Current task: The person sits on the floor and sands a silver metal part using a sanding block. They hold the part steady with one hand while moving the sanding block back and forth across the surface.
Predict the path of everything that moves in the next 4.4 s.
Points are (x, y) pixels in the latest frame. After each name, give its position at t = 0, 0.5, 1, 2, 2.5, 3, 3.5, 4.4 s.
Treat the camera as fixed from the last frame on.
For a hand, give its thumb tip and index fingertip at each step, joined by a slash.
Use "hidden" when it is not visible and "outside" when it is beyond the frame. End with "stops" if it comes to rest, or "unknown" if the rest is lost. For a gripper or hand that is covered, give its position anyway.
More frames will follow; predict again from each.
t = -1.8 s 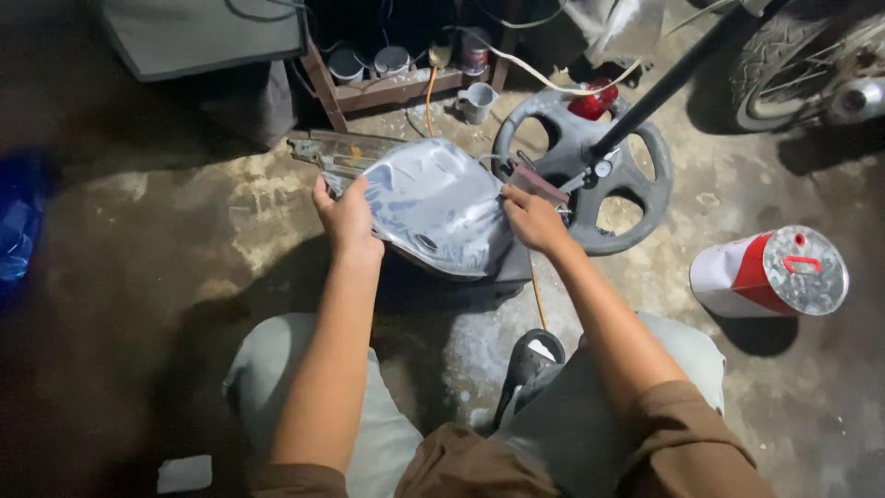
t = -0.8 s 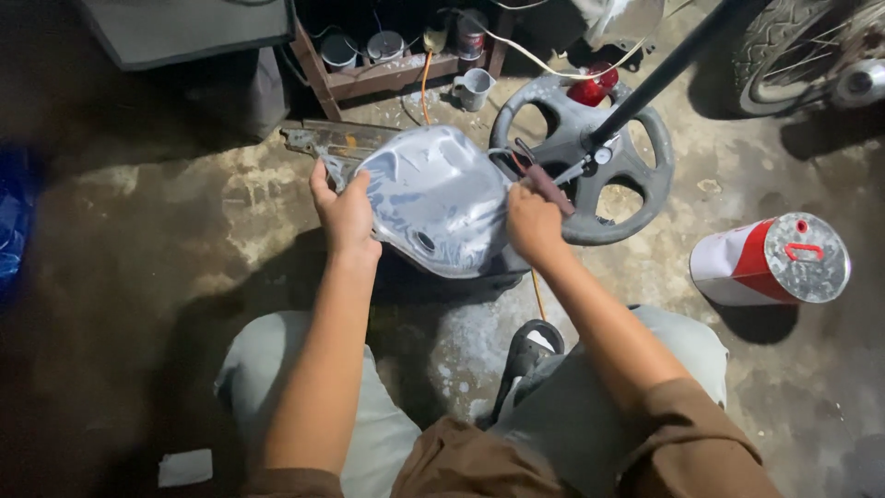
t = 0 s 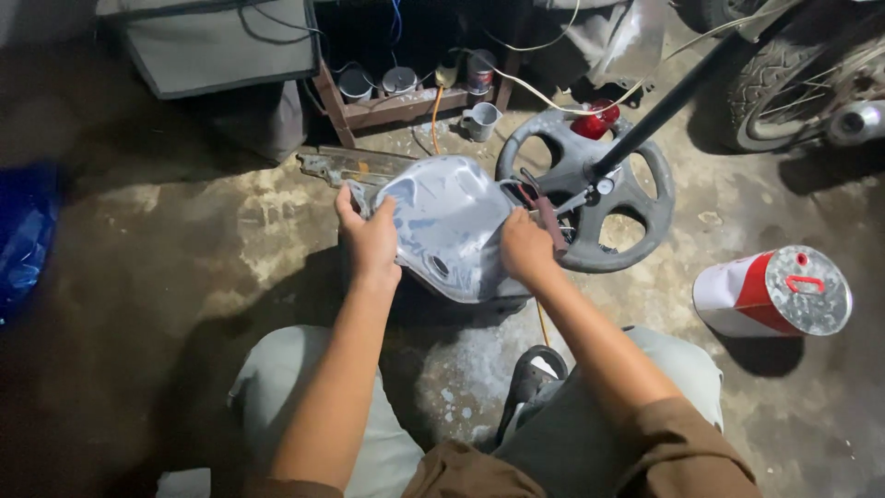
curled maroon sandpaper: (548, 221) (551, 222) (552, 223) (551, 222) (548, 222) (549, 223) (555, 225) (571, 206)
right hand: (516, 232)/(522, 211) (517, 233)/(524, 210) (518, 238)/(526, 220) (515, 239)/(520, 226) (513, 237)/(516, 226) (514, 237)/(515, 230) (522, 238)/(525, 228) (575, 223)/(566, 199)

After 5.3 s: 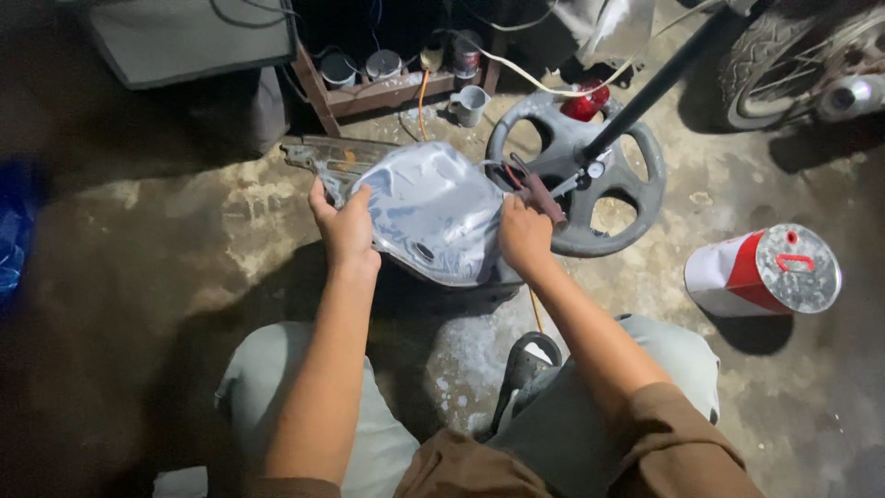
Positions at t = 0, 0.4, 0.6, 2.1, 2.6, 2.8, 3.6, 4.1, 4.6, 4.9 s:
curled maroon sandpaper: (542, 198) (530, 211) (537, 202) (527, 216) (526, 212) (530, 208) (512, 220) (505, 210) (483, 228) (471, 230)
right hand: (510, 216)/(512, 205) (498, 230)/(501, 216) (510, 218)/(510, 214) (494, 231)/(494, 224) (494, 231)/(493, 223) (497, 225)/(498, 216) (452, 225)/(480, 217) (454, 220)/(470, 218) (443, 232)/(447, 235) (435, 236)/(440, 235)

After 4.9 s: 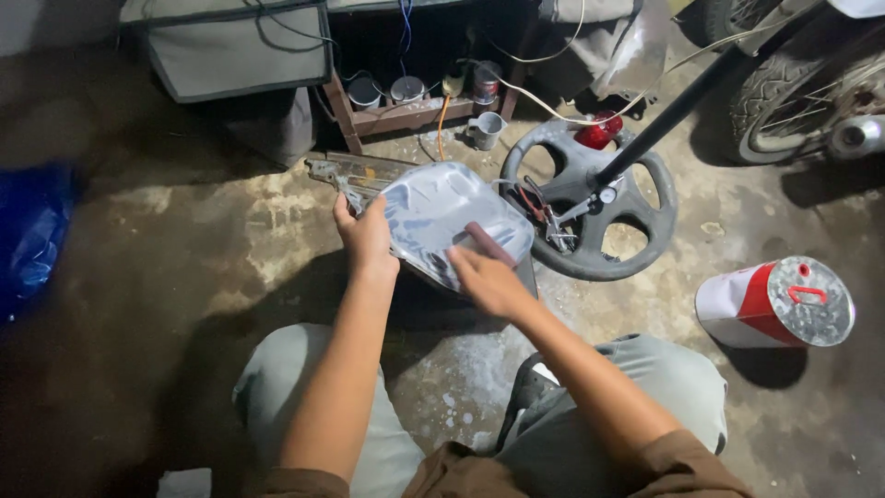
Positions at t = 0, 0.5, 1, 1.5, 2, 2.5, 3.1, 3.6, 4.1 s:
curled maroon sandpaper: (485, 245) (472, 255) (511, 252) (494, 270) (523, 252) (491, 243) (494, 263) (495, 248) (480, 257)
left hand: (384, 191)/(345, 190) (387, 186)/(348, 181) (388, 180)/(361, 161) (381, 181)/(352, 164) (358, 189)/(331, 171) (368, 196)/(341, 177) (376, 194)/(351, 175) (371, 198)/(344, 179) (372, 199)/(344, 178)
right hand: (451, 249)/(455, 249) (438, 268)/(440, 255) (487, 303)/(472, 260) (477, 326)/(462, 267) (498, 299)/(489, 239) (492, 306)/(466, 273) (480, 313)/(467, 257) (498, 297)/(466, 261) (488, 319)/(455, 272)

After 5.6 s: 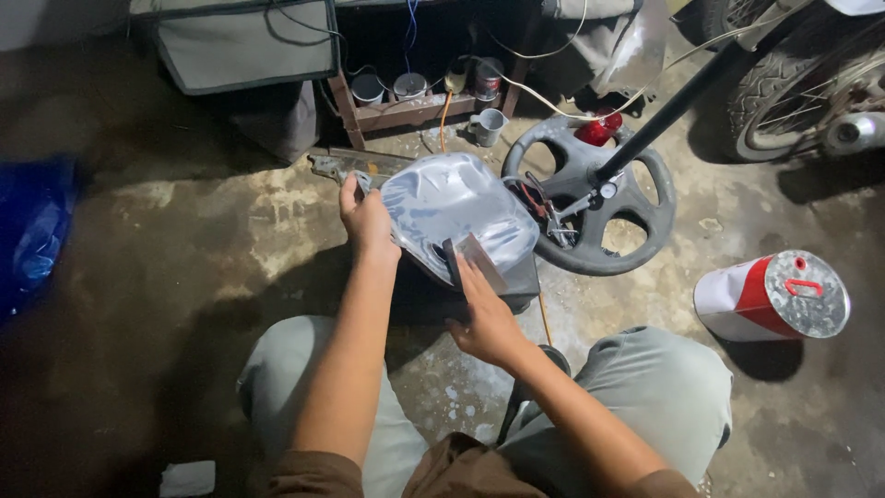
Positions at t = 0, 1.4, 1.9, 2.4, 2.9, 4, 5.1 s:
right hand: (453, 327)/(458, 258) (456, 327)/(459, 247) (448, 331)/(452, 251) (456, 325)/(457, 256) (482, 300)/(455, 250) (470, 281)/(462, 258) (467, 299)/(448, 258)

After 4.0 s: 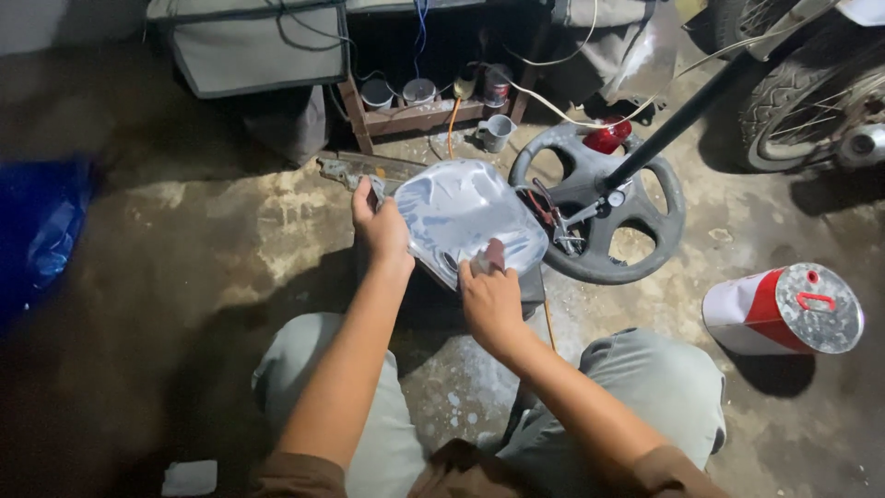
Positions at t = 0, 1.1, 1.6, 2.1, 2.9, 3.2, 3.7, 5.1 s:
curled maroon sandpaper: (489, 257) (476, 259) (483, 258) (481, 254) (492, 256) (491, 258) (486, 261) (528, 264)
left hand: (390, 200)/(365, 177) (387, 196)/(363, 173) (390, 187)/(371, 155) (386, 184)/(366, 155) (382, 188)/(360, 165) (373, 192)/(350, 174) (372, 196)/(348, 177) (370, 202)/(343, 177)
right hand: (475, 284)/(468, 262) (471, 302)/(454, 261) (468, 302)/(460, 254) (465, 299)/(453, 251) (470, 298)/(465, 251) (477, 315)/(473, 254) (481, 329)/(468, 260) (514, 282)/(514, 289)

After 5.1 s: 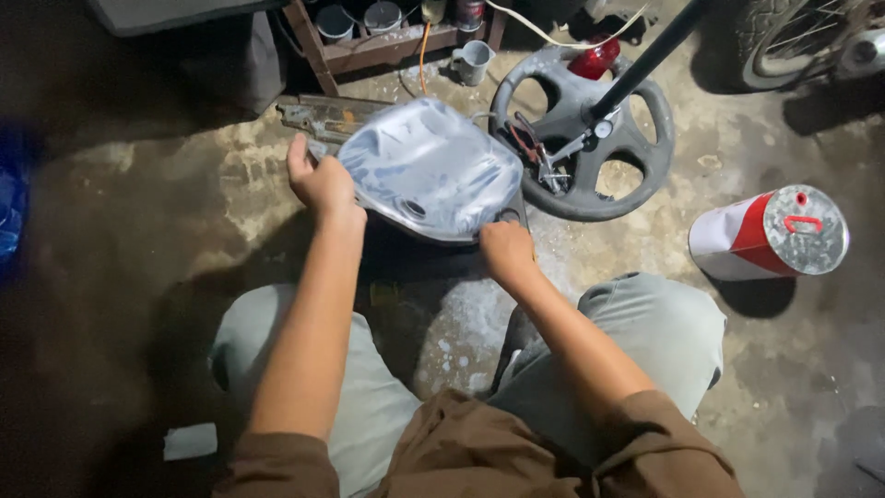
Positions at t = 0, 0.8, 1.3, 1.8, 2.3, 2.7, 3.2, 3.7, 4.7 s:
curled maroon sandpaper: (507, 217) (476, 215) (464, 223) (453, 220) (453, 218) (460, 219) (467, 231) (476, 240) (478, 241)
left hand: (331, 162)/(298, 135) (341, 170)/(299, 136) (345, 169)/(299, 131) (341, 172)/(302, 137) (339, 173)/(301, 133) (337, 170)/(297, 129) (336, 174)/(296, 130) (339, 177)/(301, 132) (347, 168)/(313, 121)
right hand: (494, 237)/(494, 244) (449, 243)/(451, 248) (441, 254)/(443, 257) (433, 252)/(434, 251) (446, 260)/(434, 235) (464, 278)/(445, 229) (457, 277)/(446, 253) (493, 263)/(486, 260) (490, 252)/(477, 245)

